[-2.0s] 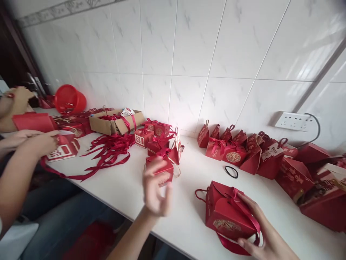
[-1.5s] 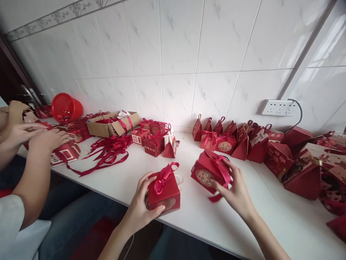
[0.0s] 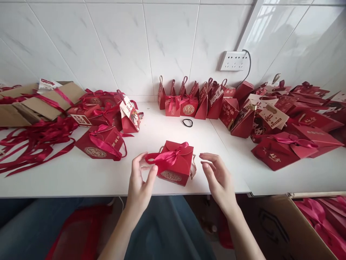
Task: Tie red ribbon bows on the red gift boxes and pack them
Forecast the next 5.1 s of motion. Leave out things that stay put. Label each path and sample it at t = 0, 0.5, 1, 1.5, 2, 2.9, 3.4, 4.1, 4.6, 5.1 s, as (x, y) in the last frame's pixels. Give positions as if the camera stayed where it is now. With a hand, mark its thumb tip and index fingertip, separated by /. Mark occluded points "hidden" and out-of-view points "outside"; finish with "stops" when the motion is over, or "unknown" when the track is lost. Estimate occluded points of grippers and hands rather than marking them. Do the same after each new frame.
red gift box with gold rope handles: (175, 164) (178, 164) (179, 163) (169, 174) (163, 179) (177, 178) (177, 180) (181, 181) (179, 179) (180, 177)
red satin ribbon: (172, 155) (175, 166) (171, 157) (169, 161) (164, 166) (179, 167) (178, 175) (180, 174) (178, 173) (148, 139)
left hand: (155, 165)/(148, 154) (162, 186)/(165, 194) (151, 153)/(154, 158) (120, 148)/(118, 158) (102, 144)/(101, 158) (120, 157)/(115, 172) (170, 166)/(171, 166) (172, 159)/(173, 164) (172, 159)/(172, 162) unknown
right hand: (205, 164)/(200, 159) (190, 172)/(192, 161) (181, 173)/(182, 191) (244, 160)/(249, 175) (272, 160)/(277, 179) (281, 162)/(290, 181) (182, 166)/(182, 170) (187, 165)/(187, 170) (185, 161)/(186, 168) (183, 165)/(188, 172)

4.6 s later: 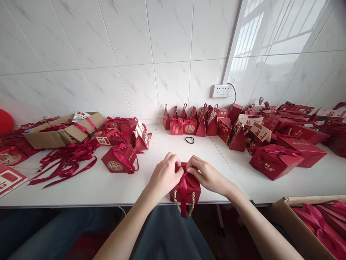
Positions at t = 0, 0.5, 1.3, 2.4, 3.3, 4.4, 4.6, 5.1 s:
red gift box with gold rope handles: (185, 186) (186, 184) (181, 189) (169, 174) (174, 180) (171, 183) (170, 180) (178, 179)
red satin ribbon: (184, 179) (159, 152) (173, 140) (168, 155) (173, 165) (168, 130) (168, 129) (173, 124)
right hand: (188, 167)/(190, 174) (187, 171)/(191, 177) (186, 121)/(187, 133) (195, 102)/(194, 110) (209, 139)/(215, 149) (175, 111)/(172, 115) (179, 107)/(178, 111) (177, 109)/(175, 115)

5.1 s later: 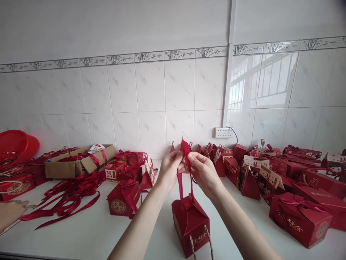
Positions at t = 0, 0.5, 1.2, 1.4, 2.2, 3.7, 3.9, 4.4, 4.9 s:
red gift box with gold rope handles: (191, 225) (188, 236) (183, 235) (181, 235) (180, 235) (180, 239) (181, 241) (181, 238) (180, 238)
red satin ribbon: (185, 165) (184, 165) (183, 169) (187, 169) (193, 214) (182, 180) (183, 179) (180, 177) (181, 165)
left hand: (186, 151)/(184, 158) (189, 150)/(186, 153) (178, 186)/(177, 191) (168, 187)/(164, 193) (167, 207)/(165, 209) (174, 164)/(172, 154) (174, 163)/(168, 145) (173, 157)/(168, 154) (180, 158)/(183, 152)
right hand: (189, 153)/(186, 157) (183, 157)/(184, 160) (185, 160)/(186, 163) (191, 159)/(192, 162) (214, 171)/(218, 175) (190, 164)/(191, 170) (189, 163)/(189, 169) (189, 158)/(190, 164) (186, 158)/(185, 162)

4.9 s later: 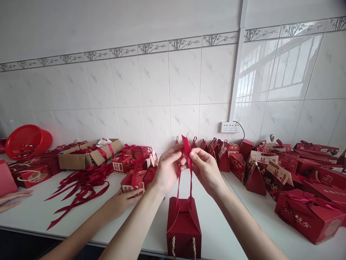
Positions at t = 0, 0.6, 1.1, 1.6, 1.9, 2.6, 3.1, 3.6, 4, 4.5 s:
red satin ribbon: (185, 159) (185, 159) (186, 157) (185, 173) (187, 172) (188, 170) (187, 174) (189, 204) (188, 211) (189, 213)
left hand: (185, 152)/(187, 146) (192, 148)/(188, 155) (188, 148)/(186, 151) (196, 162)/(193, 162) (194, 162)/(192, 163) (190, 165)/(190, 165) (169, 164)/(166, 166) (149, 187)/(145, 191) (146, 197)/(142, 200) (146, 205)/(141, 208)
right hand: (190, 151)/(189, 156) (190, 153)/(189, 154) (194, 151)/(195, 155) (186, 174)/(189, 164) (186, 172)/(188, 165) (191, 170)/(188, 163) (212, 169)/(214, 164) (248, 206)/(252, 206) (257, 220)/(263, 221) (261, 234)/(266, 237)

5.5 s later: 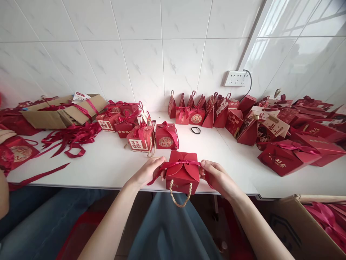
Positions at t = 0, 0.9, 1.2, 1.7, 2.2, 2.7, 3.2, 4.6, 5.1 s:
red gift box with gold rope handles: (182, 173) (186, 179) (183, 175) (183, 174) (183, 174) (183, 175) (184, 176) stops
red satin ribbon: (182, 162) (185, 169) (183, 168) (183, 167) (183, 166) (175, 167) (178, 164) (180, 159) (181, 161)
left hand: (166, 156)/(163, 171) (169, 167)/(161, 177) (168, 164)/(160, 174) (166, 167)/(157, 175) (169, 162)/(163, 171) (172, 169)/(169, 164) (175, 163)/(171, 169) (180, 153)/(187, 157) (179, 154)/(179, 155)
right hand: (201, 162)/(204, 174) (199, 162)/(201, 176) (201, 163)/(205, 175) (204, 166)/(209, 178) (201, 163)/(196, 167) (184, 158)/(179, 165) (183, 160)/(184, 153) (182, 162)/(180, 155) (185, 158)/(186, 150)

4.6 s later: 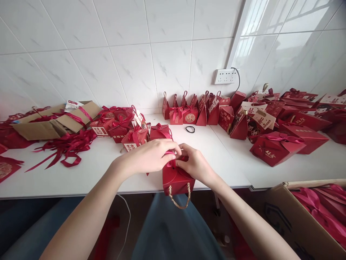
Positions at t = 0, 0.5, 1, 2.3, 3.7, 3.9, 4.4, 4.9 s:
red satin ribbon: (173, 160) (174, 161) (173, 161) (175, 162) (176, 167) stops
left hand: (172, 153)/(179, 157) (172, 155)/(172, 156) (177, 153)/(174, 155) (173, 158)/(174, 170) (160, 166)/(159, 175) (163, 164)/(159, 176) (166, 162)/(158, 175) (167, 164)/(160, 177)
right hand: (175, 162)/(173, 156) (177, 158)/(179, 151) (175, 161)/(180, 155) (177, 159)/(179, 161) (196, 167)/(190, 170) (197, 162)/(198, 168) (187, 165)/(192, 171) (189, 166)/(191, 169)

